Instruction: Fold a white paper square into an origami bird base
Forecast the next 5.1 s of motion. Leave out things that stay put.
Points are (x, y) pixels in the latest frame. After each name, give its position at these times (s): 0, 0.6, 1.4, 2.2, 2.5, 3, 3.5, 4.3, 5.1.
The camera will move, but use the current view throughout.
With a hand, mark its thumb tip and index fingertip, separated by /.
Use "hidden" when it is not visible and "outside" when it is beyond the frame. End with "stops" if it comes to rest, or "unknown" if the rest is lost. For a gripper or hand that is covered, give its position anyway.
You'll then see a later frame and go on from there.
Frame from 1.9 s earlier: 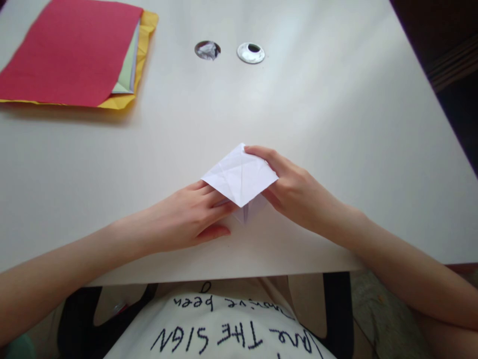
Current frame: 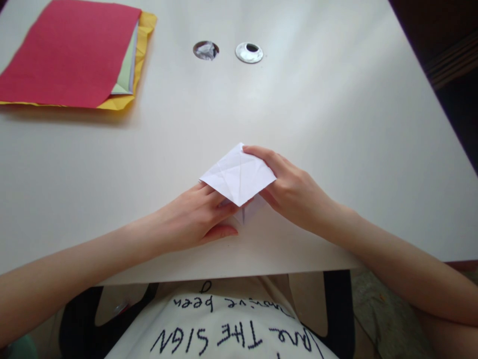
white folded origami paper: (238, 177) (238, 178) (238, 178) (236, 166) (236, 165) (237, 165) (235, 170) stops
left hand: (235, 226)/(248, 202) (233, 226)/(248, 208) (234, 241)/(250, 219) (231, 231)/(249, 209) (229, 226)/(249, 203) (226, 232)/(246, 208) (227, 235)/(242, 210) (225, 231)/(240, 208) (226, 226)/(245, 202)
right hand: (258, 182)/(239, 158) (258, 181)/(239, 157) (255, 183)/(236, 164) (263, 182)/(249, 185) (261, 180)/(247, 182) (254, 187)/(250, 191) (250, 188)/(243, 190) (245, 190)/(241, 191) (245, 188)/(237, 187)

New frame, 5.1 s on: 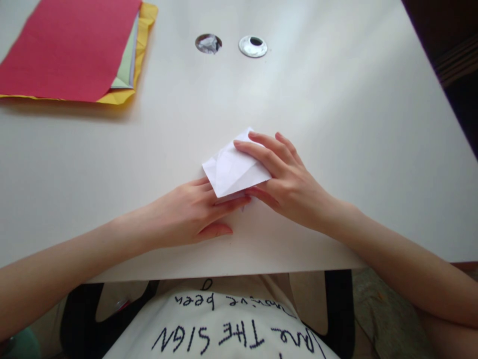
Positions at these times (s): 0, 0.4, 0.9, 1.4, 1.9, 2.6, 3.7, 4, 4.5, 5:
left hand: (228, 224)/(248, 199) (231, 226)/(249, 200) (228, 226)/(248, 201) (226, 228)/(247, 202) (225, 228)/(247, 206) (227, 230)/(247, 206) (227, 229)/(248, 208) (228, 227)/(249, 206) (232, 226)/(251, 198) (234, 247)/(251, 214)

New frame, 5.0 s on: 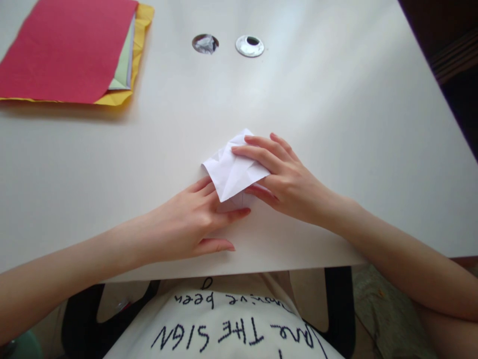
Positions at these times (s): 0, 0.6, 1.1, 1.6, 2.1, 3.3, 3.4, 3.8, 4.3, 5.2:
left hand: (233, 245)/(249, 212) (228, 237)/(241, 203) (227, 227)/(241, 203) (227, 229)/(241, 209) (228, 230)/(241, 209) (226, 227)/(246, 207) (226, 227)/(246, 207) (225, 226)/(243, 208) (226, 225)/(244, 207) (229, 225)/(248, 197)

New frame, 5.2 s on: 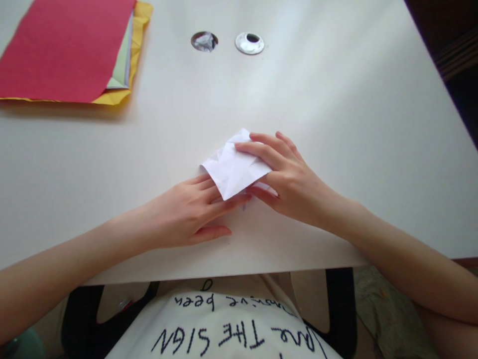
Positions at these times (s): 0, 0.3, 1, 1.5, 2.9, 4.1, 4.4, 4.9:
left hand: (229, 226)/(248, 198) (230, 225)/(248, 202) (229, 238)/(246, 215) (229, 236)/(249, 205) (230, 231)/(247, 205) stops
right hand: (248, 186)/(249, 189) (248, 185)/(247, 187) (251, 183)/(244, 184) (250, 184)/(243, 184) (252, 183)/(248, 182) (250, 181)/(247, 180) stops

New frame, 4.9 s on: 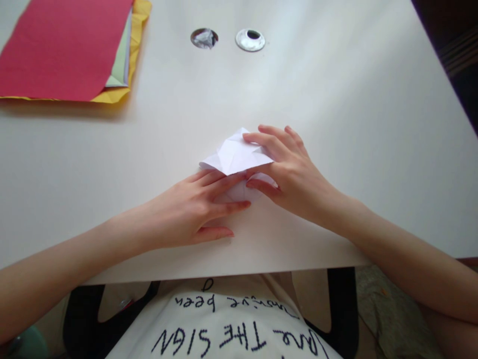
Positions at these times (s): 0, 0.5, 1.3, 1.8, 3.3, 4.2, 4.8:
white folded origami paper: (237, 162) (237, 160) (238, 163) (237, 166) (239, 170) (238, 167) (239, 178)
left hand: (231, 228)/(250, 206) (234, 231)/(251, 206) (241, 236)/(252, 208) (246, 252)/(258, 229) (243, 235)/(250, 204) (238, 222)/(249, 206) (233, 236)/(250, 225)
right hand: (251, 177)/(245, 177) (252, 176)/(249, 178) (252, 177)/(249, 177) (253, 177)/(250, 176) (260, 171)/(252, 175) (260, 174)/(250, 177) (265, 186)/(243, 174)

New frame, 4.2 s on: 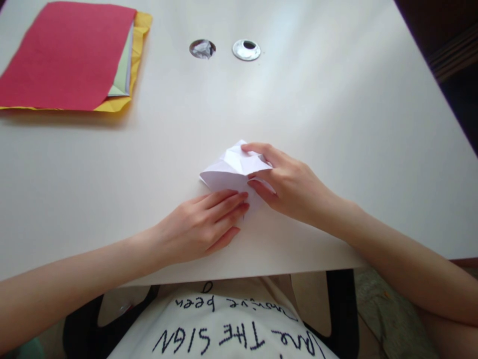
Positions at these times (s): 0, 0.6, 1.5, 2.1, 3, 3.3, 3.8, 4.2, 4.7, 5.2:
white folded origami paper: (235, 172) (236, 183) stops
left hand: (236, 226)/(247, 210) (232, 239)/(248, 228) (232, 238)/(246, 228) (236, 243)/(251, 223) (245, 247)/(253, 219) (245, 248)/(255, 220) (245, 249)/(255, 220) (245, 249)/(253, 220) (243, 245)/(254, 221) (240, 252)/(257, 215)
right hand: (257, 178)/(247, 182) (261, 190)/(240, 179) (262, 190)/(241, 180) (259, 190)/(241, 182) (266, 183)/(252, 178) (265, 178)/(253, 180) (261, 179)/(241, 165) (258, 180)/(243, 171) (257, 181)/(244, 171) (266, 180)/(253, 188)

